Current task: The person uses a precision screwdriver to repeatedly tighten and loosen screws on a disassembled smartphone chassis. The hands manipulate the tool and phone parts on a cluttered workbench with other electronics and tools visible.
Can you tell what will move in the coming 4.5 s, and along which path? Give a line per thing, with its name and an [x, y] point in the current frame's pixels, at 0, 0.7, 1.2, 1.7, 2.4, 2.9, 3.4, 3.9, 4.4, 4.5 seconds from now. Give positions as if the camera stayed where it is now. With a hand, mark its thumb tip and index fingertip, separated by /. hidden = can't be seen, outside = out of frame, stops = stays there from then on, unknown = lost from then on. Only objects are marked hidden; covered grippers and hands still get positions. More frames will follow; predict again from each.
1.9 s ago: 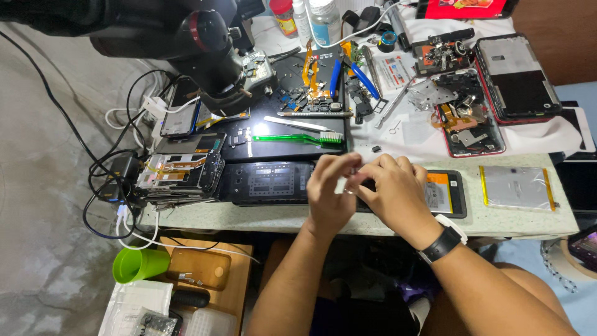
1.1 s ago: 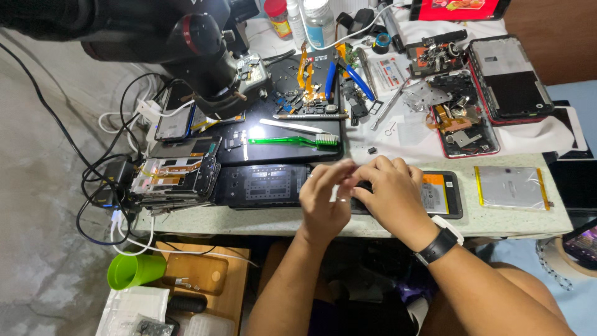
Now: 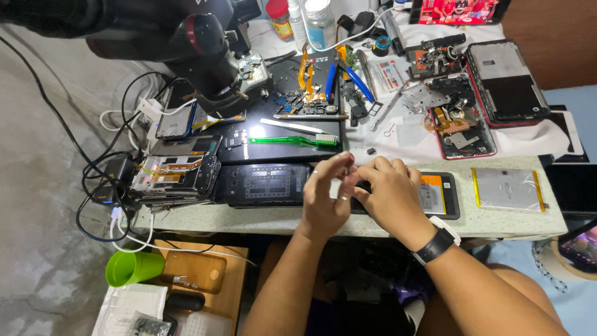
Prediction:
silver precision screwdriver with red cap: [348, 171] [314, 180] [351, 180] [352, 180] [347, 180] [345, 179] [328, 189] [354, 222] stops
left hand: [352, 174]/[347, 154] [328, 183]/[276, 171] [359, 180]/[312, 164] [349, 182]/[312, 166] [349, 182]/[310, 169] [341, 179]/[303, 170] [329, 191]/[282, 189] [363, 224]/[305, 235] stops
right hand: [353, 192]/[355, 177] [374, 210]/[377, 182] [405, 203]/[410, 197] [407, 197]/[411, 188] [399, 191]/[405, 185] [407, 191]/[423, 194] [409, 187]/[408, 158] [416, 191]/[410, 168] stops

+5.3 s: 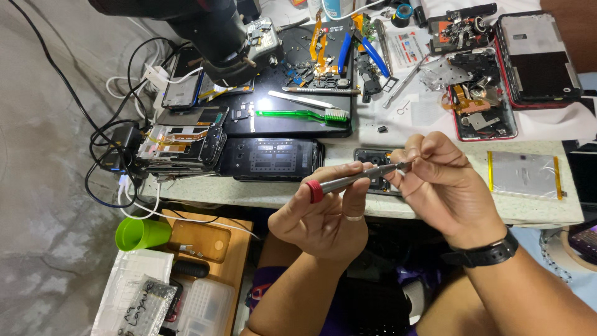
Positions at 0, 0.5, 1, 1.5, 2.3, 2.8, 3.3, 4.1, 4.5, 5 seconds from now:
silver precision screwdriver with red cap: [357, 179] [362, 185] [358, 180] [355, 178] [362, 179] [362, 179] [346, 155] [356, 161] stops
left hand: [363, 188]/[302, 187] [367, 191]/[308, 195] [361, 189]/[303, 189] [359, 187]/[297, 188] [370, 185]/[317, 196] [370, 183]/[320, 196] [351, 161]/[300, 157] [362, 168]/[306, 169] [364, 170]/[308, 172] [359, 169]/[302, 170]
right hand: [421, 164]/[428, 152] [431, 161]/[445, 160] [431, 162]/[442, 147] [433, 151]/[439, 139] [427, 153]/[432, 144] [426, 151]/[432, 143] [417, 153]/[421, 141] [425, 151]/[432, 130] stops

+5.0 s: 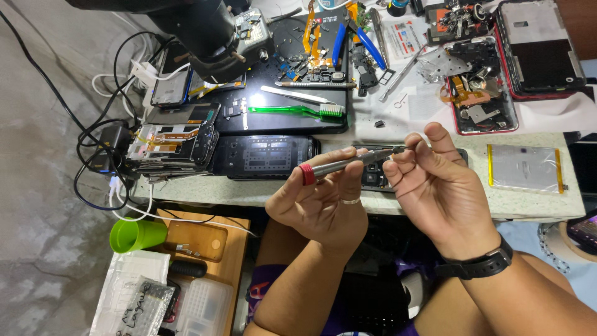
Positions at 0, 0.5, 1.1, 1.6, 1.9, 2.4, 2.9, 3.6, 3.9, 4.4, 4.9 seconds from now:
silver precision screwdriver with red cap: [351, 162] [351, 165] [376, 184] [360, 150] [351, 143] [340, 147] [341, 163] [349, 166] [353, 166] [355, 169] [351, 166]
left hand: [356, 169]/[297, 173] [356, 171]/[297, 176] [385, 183]/[337, 208] [373, 159]/[319, 155] [361, 150]/[306, 141] [346, 152]/[293, 144] [348, 173]/[333, 151] [353, 176]/[343, 152] [355, 175]/[346, 155] [356, 176]/[351, 157] [363, 173]/[346, 146]
right hand: [428, 145]/[432, 128] [427, 147]/[434, 128] [424, 148]/[433, 132] [420, 141]/[427, 134] [416, 144]/[424, 136] [421, 137]/[422, 137] [386, 213]/[373, 182] [384, 217]/[373, 183] [384, 218]/[373, 184] [384, 218]/[373, 186] [372, 202]/[367, 178]

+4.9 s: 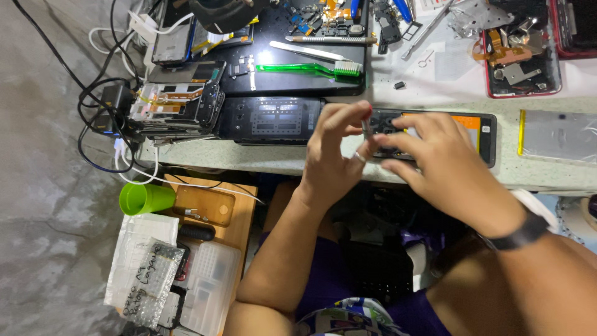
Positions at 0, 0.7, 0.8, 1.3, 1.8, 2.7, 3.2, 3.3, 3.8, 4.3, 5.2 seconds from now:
silver precision screwdriver with red cap: [367, 125] [378, 119] [377, 118] [379, 118] [382, 116] [378, 114] [383, 116] [386, 121] [383, 123] [298, 115] [357, 63]
left hand: [380, 134]/[363, 101] [385, 130]/[374, 100] [377, 116]/[370, 93] [380, 120]/[379, 103] [383, 110]/[383, 91] [387, 118]/[376, 90] [383, 118]/[382, 97] [386, 126]/[389, 107] [385, 130]/[385, 108] [305, 113]/[259, 105] [375, 71]/[327, 52]
right hand: [387, 166]/[384, 140] [377, 145]/[380, 132] [377, 145]/[383, 134] [377, 142]/[381, 133] [375, 145]/[384, 137] [377, 143]/[381, 133] [374, 146]/[379, 131] [374, 146]/[379, 131] [379, 147]/[381, 130] [392, 161]/[374, 145] [448, 89]/[466, 79]

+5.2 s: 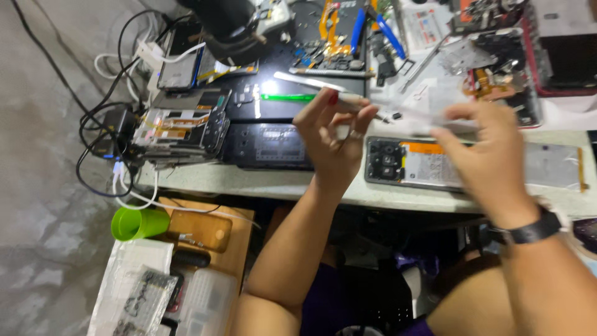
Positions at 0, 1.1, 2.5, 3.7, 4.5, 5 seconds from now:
silver precision screwdriver with red cap: [356, 105] [377, 89] [390, 92] [378, 95] [384, 94] [367, 91]
left hand: [372, 113]/[331, 95] [383, 89]/[344, 68] [398, 95]/[362, 66] [392, 97]/[350, 77] [397, 96]/[361, 70] [373, 87]/[333, 70]
right hand: [434, 130]/[450, 122] [426, 120]/[430, 106] [427, 114]/[430, 114] [416, 120]/[424, 110] [418, 121]/[425, 117] [436, 105]/[436, 104]

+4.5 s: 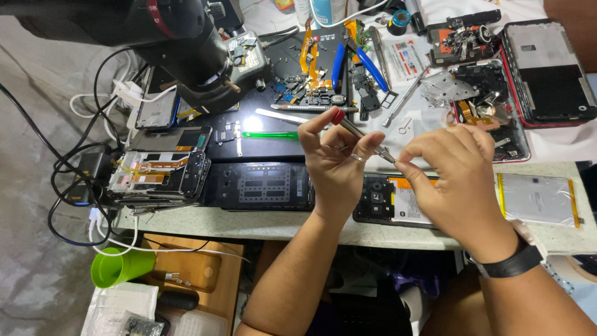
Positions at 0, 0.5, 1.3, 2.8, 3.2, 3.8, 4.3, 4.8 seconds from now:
silver precision screwdriver with red cap: [364, 137] [346, 135] [345, 150] [364, 146] [345, 149] [349, 213] [355, 213] [356, 209]
left hand: [377, 139]/[338, 113] [352, 131]/[309, 115] [351, 151]/[298, 144] [380, 152]/[331, 140] [359, 159]/[312, 145] [356, 220]/[342, 203] [360, 219]/[351, 205] [363, 212]/[356, 192]
right hand: [400, 164]/[406, 161] [418, 147]/[418, 145] [428, 151]/[427, 130] [423, 147]/[424, 133] [441, 140]/[429, 155] [393, 270]/[382, 220] [394, 272]/[377, 219] [369, 233]/[372, 222]

